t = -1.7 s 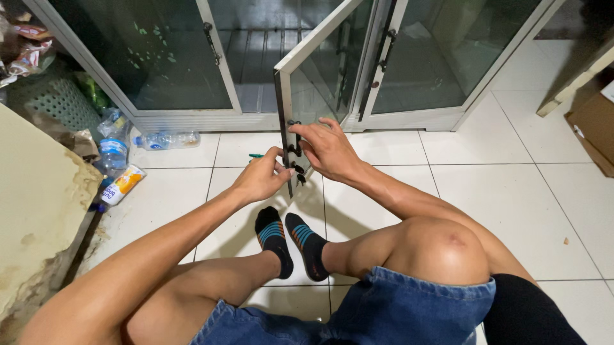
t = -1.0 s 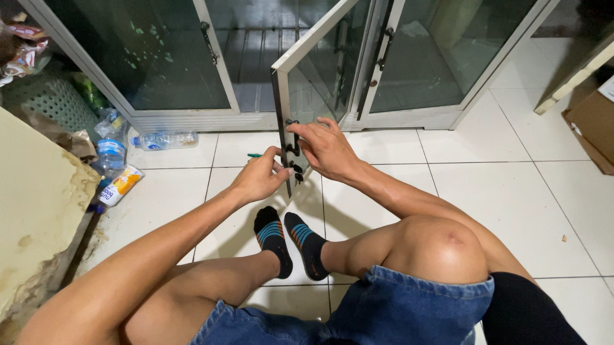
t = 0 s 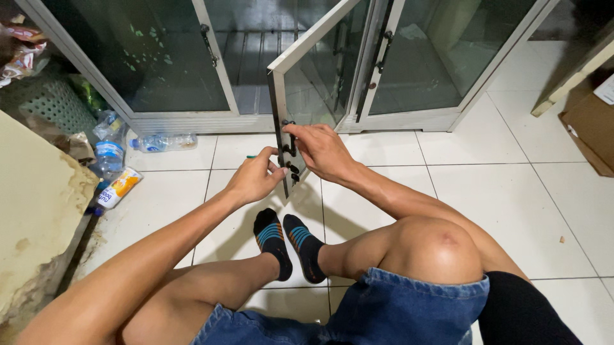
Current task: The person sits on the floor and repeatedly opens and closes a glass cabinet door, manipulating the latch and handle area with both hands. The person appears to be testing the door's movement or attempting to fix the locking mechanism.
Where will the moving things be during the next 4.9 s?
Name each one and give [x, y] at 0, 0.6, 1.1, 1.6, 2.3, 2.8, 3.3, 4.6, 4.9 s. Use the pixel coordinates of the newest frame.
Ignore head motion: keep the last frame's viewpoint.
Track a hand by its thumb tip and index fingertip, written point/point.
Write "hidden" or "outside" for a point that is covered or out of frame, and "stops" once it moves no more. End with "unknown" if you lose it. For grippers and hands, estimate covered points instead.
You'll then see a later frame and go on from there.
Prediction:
aluminium-framed glass cabinet door with key lock: [319, 83] [319, 82] [318, 82] [312, 78] [308, 55] [312, 43] [318, 33] [312, 36] [312, 41]
left hand: [285, 171]/[277, 154] [285, 171]/[276, 151] [284, 171]/[275, 151] [280, 166]/[271, 147] [241, 116]/[240, 114] [228, 99]/[228, 97] [213, 65]/[215, 66] [220, 57]/[217, 56] [213, 67]/[208, 70]
right hand: [300, 145]/[286, 128] [299, 143]/[285, 126] [300, 144]/[283, 125] [295, 140]/[279, 121] [256, 116]/[261, 105] [245, 99]/[246, 95] [239, 79]/[241, 75] [244, 75]/[246, 73] [244, 79]/[246, 78]

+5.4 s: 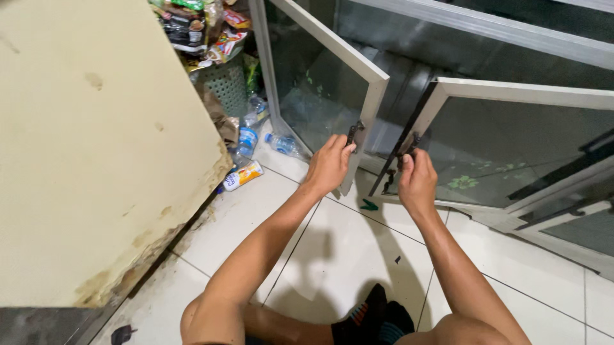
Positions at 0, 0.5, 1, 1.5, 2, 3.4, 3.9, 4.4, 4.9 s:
aluminium-framed glass cabinet door with key lock: [499, 149] [478, 147] [470, 151] [465, 152] [460, 149] [443, 153] [444, 155] [453, 158] [463, 158]
aluminium-framed glass cabinet door with black handle: [317, 91] [287, 92] [266, 102] [253, 109] [232, 105] [208, 106] stops
left hand: [352, 146]/[347, 146] [298, 162]/[299, 157] [261, 169]/[259, 165] [233, 171]/[230, 166] [247, 197]/[245, 191] [204, 168]/[191, 160] [200, 167]/[188, 158] [207, 168]/[197, 160] [220, 171]/[211, 163]
right hand: [407, 156]/[410, 154] [405, 152]/[407, 152] [405, 151]/[407, 152] [404, 150]/[408, 152] [403, 150]/[405, 154] [401, 155]/[403, 163] stops

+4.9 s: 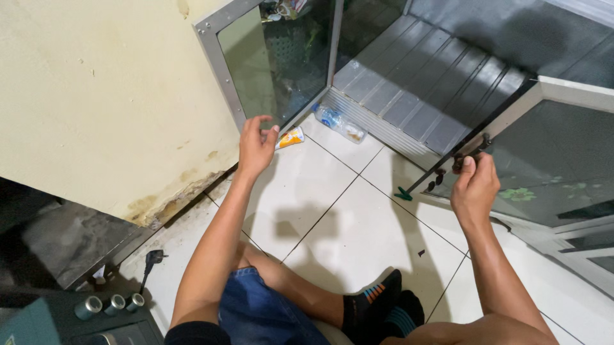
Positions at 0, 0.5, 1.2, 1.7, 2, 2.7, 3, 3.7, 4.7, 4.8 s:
aluminium-framed glass cabinet door with key lock: [542, 163] [574, 176] outside outside outside outside outside stops
left hand: [276, 127]/[269, 118] [321, 145]/[319, 136] [401, 193]/[404, 180] [426, 179]/[419, 171] [340, 183]/[335, 161] [389, 244]/[381, 236] [413, 229]/[409, 225] [435, 236]/[431, 225] [448, 256]/[444, 238] [448, 264]/[447, 244]
right hand: [471, 157]/[469, 161] [474, 179]/[477, 183] [483, 202]/[489, 207] [494, 223]/[499, 225] [495, 238]/[501, 241] [497, 241]/[504, 247] [497, 240]/[503, 247] [497, 240]/[502, 245] [498, 236]/[499, 238] [499, 235]/[499, 237]

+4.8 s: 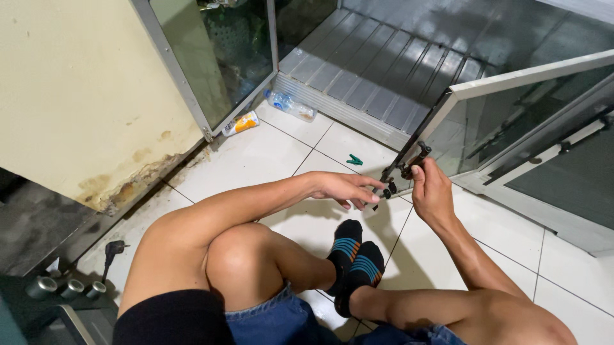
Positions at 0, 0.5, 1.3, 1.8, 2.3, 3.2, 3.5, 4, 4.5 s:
aluminium-framed glass cabinet door with key lock: [499, 125] [499, 126] [491, 127] [528, 167] [602, 209] outside outside [612, 222] [569, 189]
left hand: [379, 198]/[382, 187] [373, 177]/[371, 167] [388, 194]/[389, 169] [415, 249]/[428, 223] [429, 291]/[448, 279] [427, 277]/[436, 269] [425, 273]/[434, 267] [428, 270]/[436, 264] [428, 257]/[433, 252]
right hand: [415, 165]/[417, 168] [414, 165]/[417, 169] [422, 183]/[416, 186] [580, 219]/[596, 176] outside outside outside outside outside

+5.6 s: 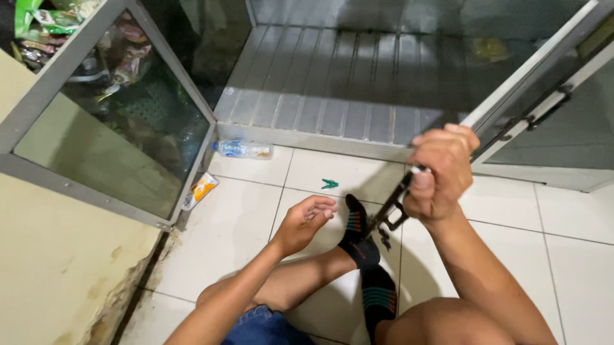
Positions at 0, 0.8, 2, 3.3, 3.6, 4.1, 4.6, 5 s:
aluminium-framed glass cabinet door with key lock: [470, 134] [442, 123] [436, 162] [433, 204] [433, 204] [433, 204] [442, 147] [414, 132]
aluminium-framed glass cabinet door with black handle: [125, 120] [125, 120] [125, 120] [167, 153] [190, 139] [215, 111] [230, 92] [235, 81]
left hand: [329, 214]/[334, 204] [245, 212]/[247, 206] [199, 226]/[196, 217] [196, 210]/[179, 208] [237, 195]/[216, 198] [269, 169]/[263, 168] [290, 145]/[279, 141] [304, 118]/[296, 127]
right hand: [421, 169]/[412, 158] [373, 141]/[377, 134] [376, 161]/[378, 161] [266, 229]/[267, 214] [343, 228]/[341, 212] [435, 194]/[423, 181] [386, 158]/[383, 153] [350, 134]/[342, 131]

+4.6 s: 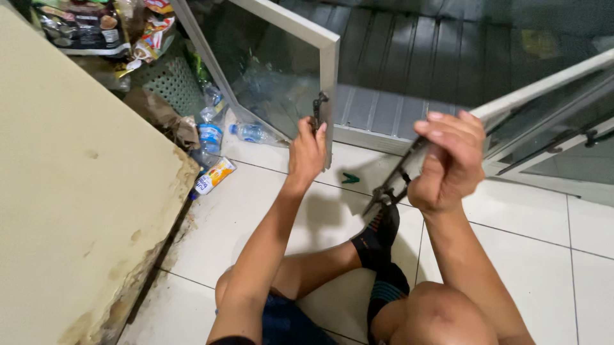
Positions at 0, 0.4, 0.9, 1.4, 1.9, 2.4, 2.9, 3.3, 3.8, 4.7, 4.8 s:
aluminium-framed glass cabinet door with key lock: [504, 134] [472, 117] [476, 110] [467, 105] [445, 88] [457, 89] [461, 89] [461, 87] [460, 65] stops
aluminium-framed glass cabinet door with black handle: [269, 67] [274, 56] [284, 49] [281, 49] stops
left hand: [322, 127]/[311, 122] [338, 100]/[328, 110] [356, 88]/[343, 99] [357, 82]/[343, 92] [336, 105]/[339, 116] [365, 123]/[357, 125] [368, 111]/[353, 120] [368, 101]/[354, 112] [371, 77]/[359, 88] [409, 154]/[401, 150] [410, 157]/[409, 157]
right hand: [438, 143]/[438, 136] [399, 115]/[394, 110] [394, 105]/[388, 102] [386, 101]/[384, 89] [357, 59]/[358, 41] [365, 53]/[363, 37] [374, 120]/[373, 112] [365, 110]/[365, 101] [364, 81]/[370, 82] [395, 140]/[390, 141] [399, 146]/[392, 148]

